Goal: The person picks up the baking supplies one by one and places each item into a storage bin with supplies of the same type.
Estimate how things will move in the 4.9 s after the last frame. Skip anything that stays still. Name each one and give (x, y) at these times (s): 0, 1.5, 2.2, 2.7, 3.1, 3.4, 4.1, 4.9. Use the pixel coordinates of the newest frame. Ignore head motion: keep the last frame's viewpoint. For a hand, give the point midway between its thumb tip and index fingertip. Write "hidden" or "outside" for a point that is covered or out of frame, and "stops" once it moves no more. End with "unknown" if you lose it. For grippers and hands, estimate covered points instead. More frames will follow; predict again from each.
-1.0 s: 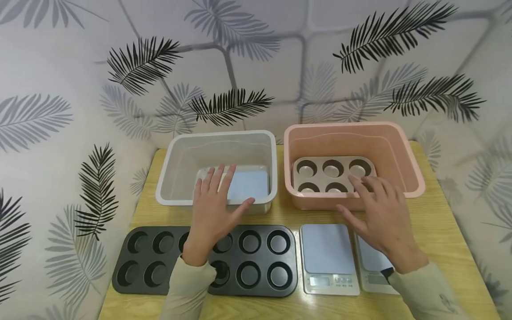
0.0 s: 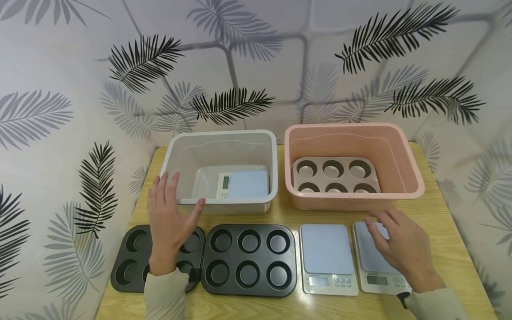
white digital kitchen scale: (382, 258) (382, 258) (382, 258) (382, 258) (381, 256) (382, 256) (391, 265) (395, 263)
left hand: (197, 184) (188, 193) stops
right hand: (361, 212) (372, 219) (373, 220) (375, 222) (376, 223) (377, 225) (389, 231) (406, 233)

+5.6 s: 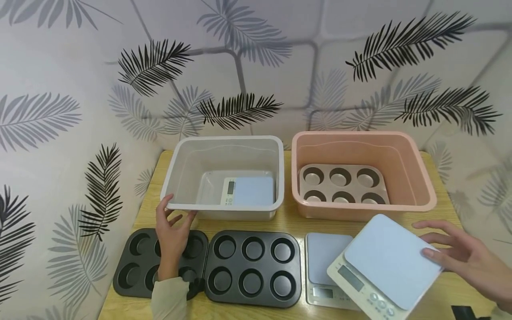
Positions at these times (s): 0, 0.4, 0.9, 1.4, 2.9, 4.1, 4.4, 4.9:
white digital kitchen scale: (386, 269) (379, 263) (355, 235) (336, 205) (271, 168) (246, 162) (240, 170) (244, 173)
right hand: (407, 231) (397, 232) (381, 221) (362, 199) (295, 165) (259, 151) (251, 158) (252, 160)

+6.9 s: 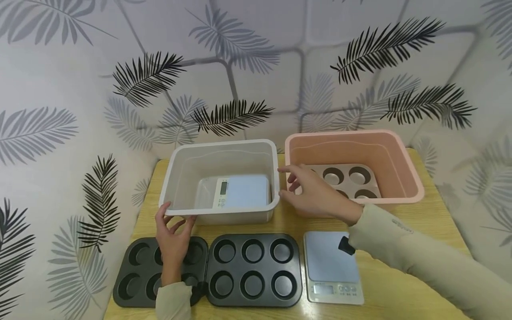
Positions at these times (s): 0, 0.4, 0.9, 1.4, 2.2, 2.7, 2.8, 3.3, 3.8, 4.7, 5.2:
right hand: (280, 179) (289, 193) (301, 206) (308, 213) (323, 222) (324, 226) (324, 226) (325, 227) (326, 231) (330, 236) (331, 236)

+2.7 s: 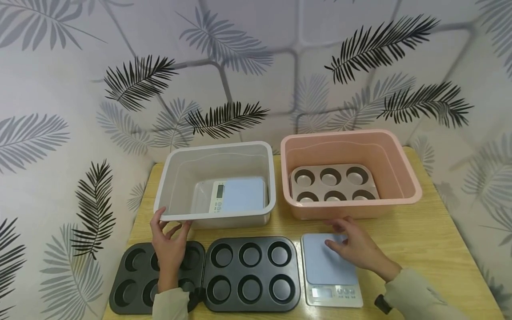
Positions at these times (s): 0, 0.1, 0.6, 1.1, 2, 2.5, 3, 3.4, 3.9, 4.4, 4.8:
white digital kitchen scale: (330, 269) (330, 269) (330, 269) (330, 269) (331, 269) (330, 269) (333, 273) (335, 276) (336, 270) (332, 259) (328, 249)
right hand: (321, 228) (321, 228) (323, 228) (324, 232) (327, 237) (328, 237) (336, 238) (329, 237) (336, 231) (341, 220) (340, 210)

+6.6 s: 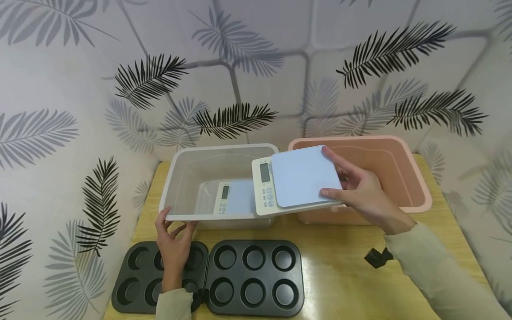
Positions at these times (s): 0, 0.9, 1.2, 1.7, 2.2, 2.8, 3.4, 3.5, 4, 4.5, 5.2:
white digital kitchen scale: (298, 180) (270, 178) (263, 174) (249, 172) (237, 174) (241, 185) (243, 191) (240, 196) stops
right hand: (319, 170) (290, 166) (281, 163) (264, 159) (248, 160) (244, 171) (256, 186) (259, 188) (264, 177) (270, 177) (282, 179)

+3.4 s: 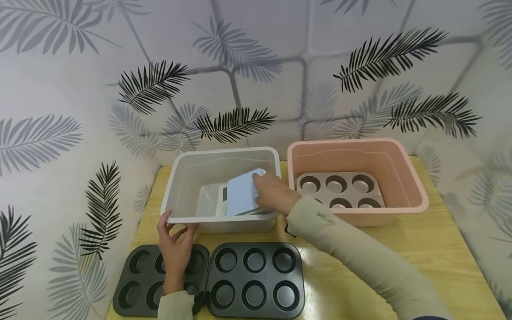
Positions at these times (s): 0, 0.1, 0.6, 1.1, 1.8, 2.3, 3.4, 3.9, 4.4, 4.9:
left hand: (191, 213) (191, 212) (192, 212) (191, 212) (191, 212) (187, 218) (187, 228) (185, 233) (175, 240) (164, 249)
right hand: (256, 188) (259, 190) (263, 179) (269, 179) (282, 181) (295, 188) (326, 182) (344, 183) (364, 182) (381, 181)

